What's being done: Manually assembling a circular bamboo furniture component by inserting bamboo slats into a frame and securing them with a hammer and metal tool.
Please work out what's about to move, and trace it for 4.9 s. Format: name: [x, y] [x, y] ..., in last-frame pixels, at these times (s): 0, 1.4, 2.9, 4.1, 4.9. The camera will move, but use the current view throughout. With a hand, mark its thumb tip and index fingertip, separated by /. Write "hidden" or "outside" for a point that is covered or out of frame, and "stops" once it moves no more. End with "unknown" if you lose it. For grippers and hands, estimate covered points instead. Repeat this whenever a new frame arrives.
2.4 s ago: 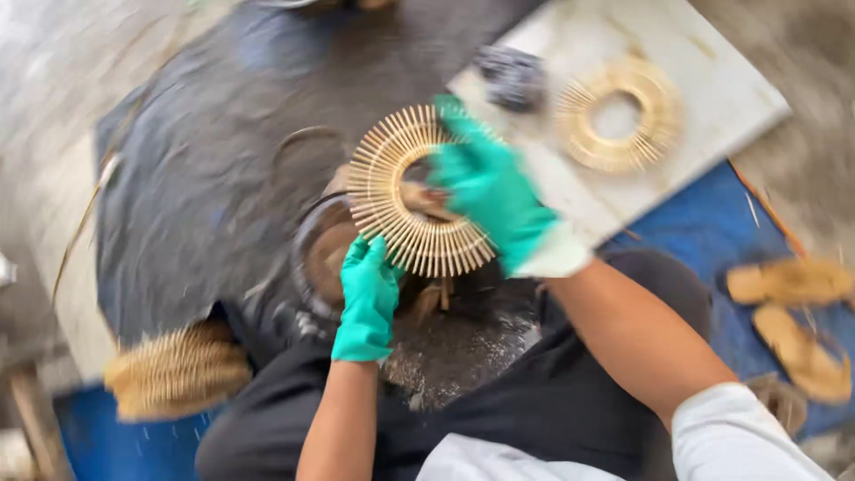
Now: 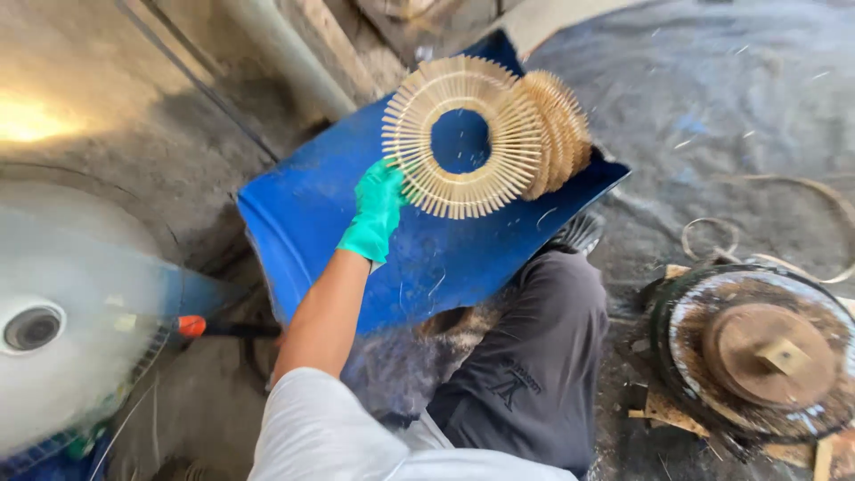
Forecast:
round bamboo slat ring: [461, 138] outside outside outside [832, 289]
left hand: [403, 171]/[406, 157] [750, 258]/[764, 234] [760, 278]/[794, 253] [763, 293]/[796, 258] [751, 273]/[777, 247]
right hand: outside/[824, 350] outside outside/[779, 441] outside/[798, 449] outside/[784, 452]

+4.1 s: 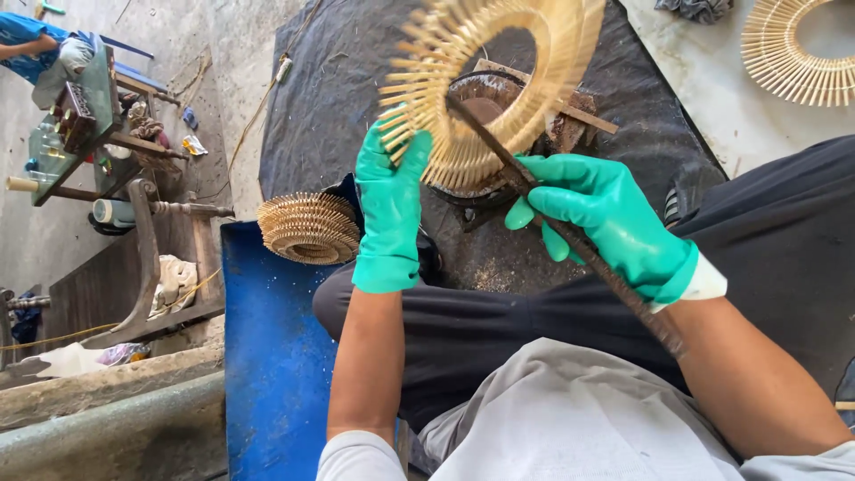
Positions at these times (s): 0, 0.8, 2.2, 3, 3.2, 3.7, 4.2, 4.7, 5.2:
round bamboo slat ring: [492, 73] [474, 83] [471, 87] [481, 92] [469, 81] [478, 78] [464, 77] [479, 93] [467, 85]
long flat metal tool: [564, 224] [575, 239] [563, 216] [565, 226] [573, 250] [568, 227] [574, 237] [565, 230] [574, 256]
left hand: [425, 138]/[406, 112] [413, 139]/[398, 118] [414, 144]/[400, 124] [420, 151]/[402, 130] [411, 147]/[395, 128] [430, 153]/[404, 122] [406, 147]/[389, 124] [417, 154]/[400, 129] [410, 150]/[391, 131]
right hand: [537, 196]/[514, 168] [535, 204]/[516, 178] [545, 184]/[528, 155] [539, 196]/[517, 162] [528, 217]/[505, 188] [542, 197]/[517, 164] [540, 201]/[521, 170] [537, 199]/[510, 165] [525, 217]/[504, 193]

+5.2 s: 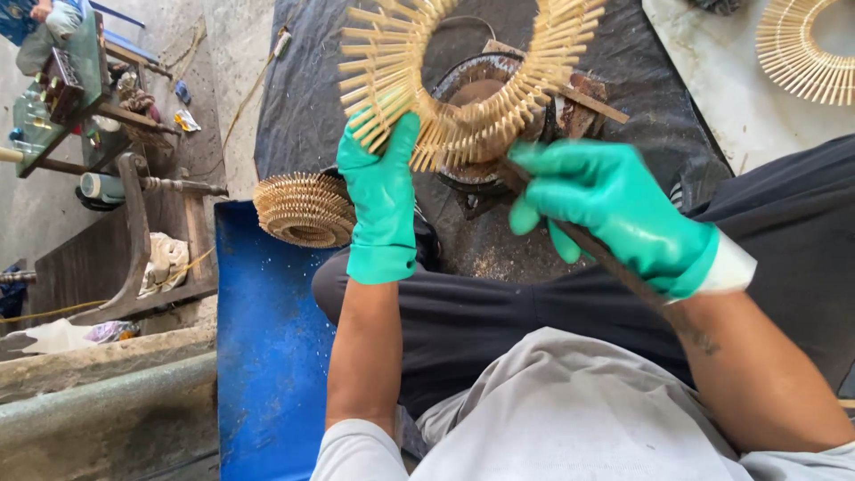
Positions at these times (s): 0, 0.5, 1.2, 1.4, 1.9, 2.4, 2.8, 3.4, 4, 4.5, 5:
round bamboo slat ring: [474, 51] [478, 58] [478, 50] [471, 50] [479, 50] [472, 53] [470, 53] [456, 44] [481, 52] [466, 52] [485, 52]
long flat metal tool: [585, 238] [576, 226] [568, 216] [578, 227] [579, 223] [573, 194] [585, 236] [566, 198] [572, 213] [585, 237] [581, 216]
left hand: [412, 122]/[392, 102] [413, 123]/[398, 99] [411, 125]/[392, 100] [409, 125]/[387, 101] [410, 124]/[392, 100] [413, 126]/[393, 106] [407, 124]/[387, 99] [404, 128]/[383, 104] [418, 130]/[393, 98] [409, 130]/[389, 106] [423, 136]/[400, 113]
right hand: [534, 196]/[512, 169] [538, 196]/[513, 171] [540, 186]/[515, 153] [542, 197]/[514, 170] [541, 191]/[517, 162] [557, 167]/[534, 134] [537, 197]/[513, 167] [554, 168]/[533, 133] [544, 182]/[523, 148] [542, 199]/[518, 172] [552, 182]/[527, 153]

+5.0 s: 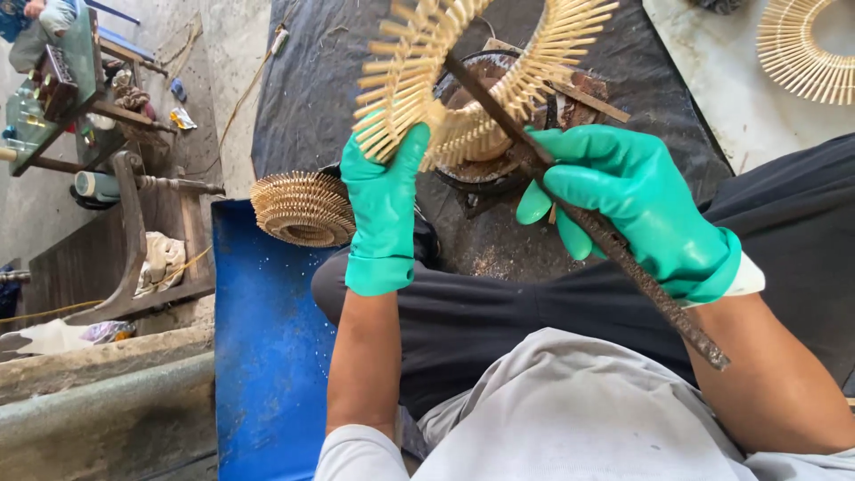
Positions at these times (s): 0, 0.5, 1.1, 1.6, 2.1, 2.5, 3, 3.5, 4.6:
round bamboo slat ring: [486, 47] [460, 41] [474, 58] [471, 56] [489, 60] [470, 51] [441, 67] [498, 166] [502, 162]
long flat metal tool: [585, 214] [589, 226] [585, 222] [596, 235] [582, 215] [573, 205] [651, 71] [605, 130] [583, 88]
left hand: [422, 133]/[400, 109] [405, 128]/[386, 109] [411, 131]/[390, 106] [409, 130]/[387, 106] [417, 133]/[399, 106] [408, 126]/[387, 108] [396, 150]/[389, 127] [445, 208]/[412, 175] [431, 188]/[419, 177]
right hand: [557, 179]/[531, 150] [556, 175]/[536, 141] [552, 182]/[530, 149] [551, 197]/[524, 170] [552, 177]/[526, 147] [552, 178]/[532, 150] [616, 13]/[597, 39] [571, 136]/[577, 137] [553, 105]/[562, 106]

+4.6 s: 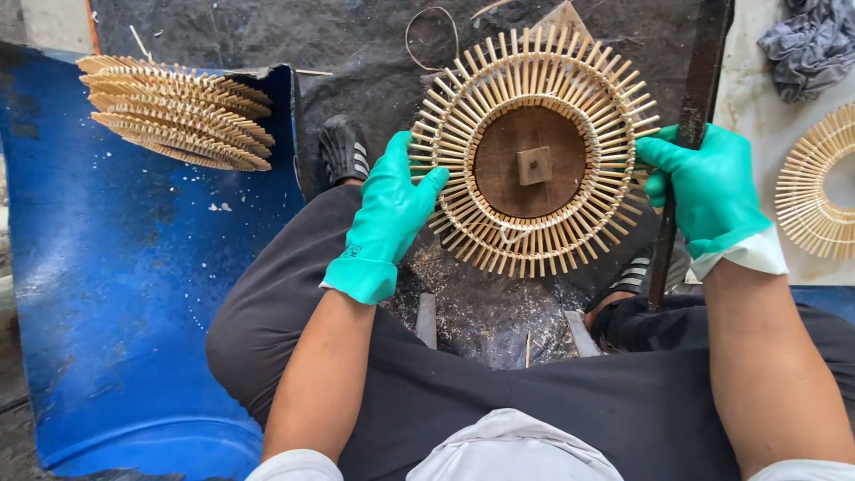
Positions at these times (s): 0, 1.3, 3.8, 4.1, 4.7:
round bamboo slat ring: [532, 156] [564, 152] [568, 253] stops
small bunch of bamboo slat rings: [180, 140] [180, 140] [195, 175] [145, 335] outside
long flat metal tool: [688, 147] [733, 345] hidden [854, 263] hidden
round turntable with wooden hub: [532, 164] [553, 154] [560, 268] stops
left hand: [443, 168]/[425, 136] [536, 202]/[543, 119] [203, 193]/[197, 185] [133, 249]/[127, 229] outside
right hand: [642, 142]/[647, 143] [748, 239]/[736, 204] outside/[824, 78] outside/[823, 128] [725, 212]/[690, 194]

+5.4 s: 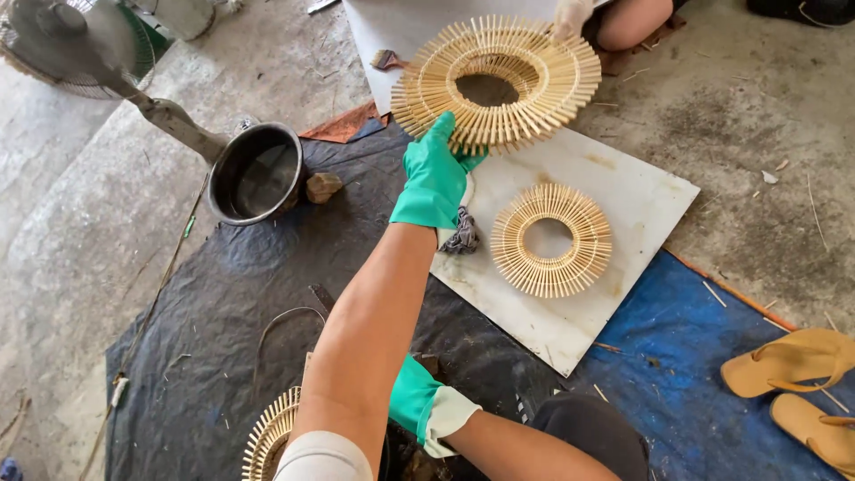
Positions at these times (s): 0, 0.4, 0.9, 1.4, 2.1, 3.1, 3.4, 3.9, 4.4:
round bamboo slat ring: [283, 444] [283, 444] [342, 438] [354, 414] [350, 404] [359, 396] [366, 400] stops
long flat metal tool: hidden hidden [438, 311] [447, 451] [476, 452] [479, 445] [485, 454] [479, 446] [453, 443]
round turntable with wooden hub: outside outside [343, 438] [355, 411] [352, 401] [360, 393] [368, 398] stops
left hand: [447, 115]/[449, 112] [458, 123]/[456, 134] [357, 434]/[325, 419] [398, 420]/[365, 393] [390, 415]/[363, 384] [393, 418]/[360, 381] [394, 428]/[371, 379] [395, 416]/[363, 380] [396, 415]/[368, 386]
right hand: [364, 340]/[366, 343] [357, 348]/[355, 349] [428, 303]/[426, 290] [422, 436]/[424, 410] [450, 426]/[446, 414] [461, 416]/[458, 398] [459, 427]/[453, 413] [458, 417]/[453, 400] [435, 417]/[433, 400]

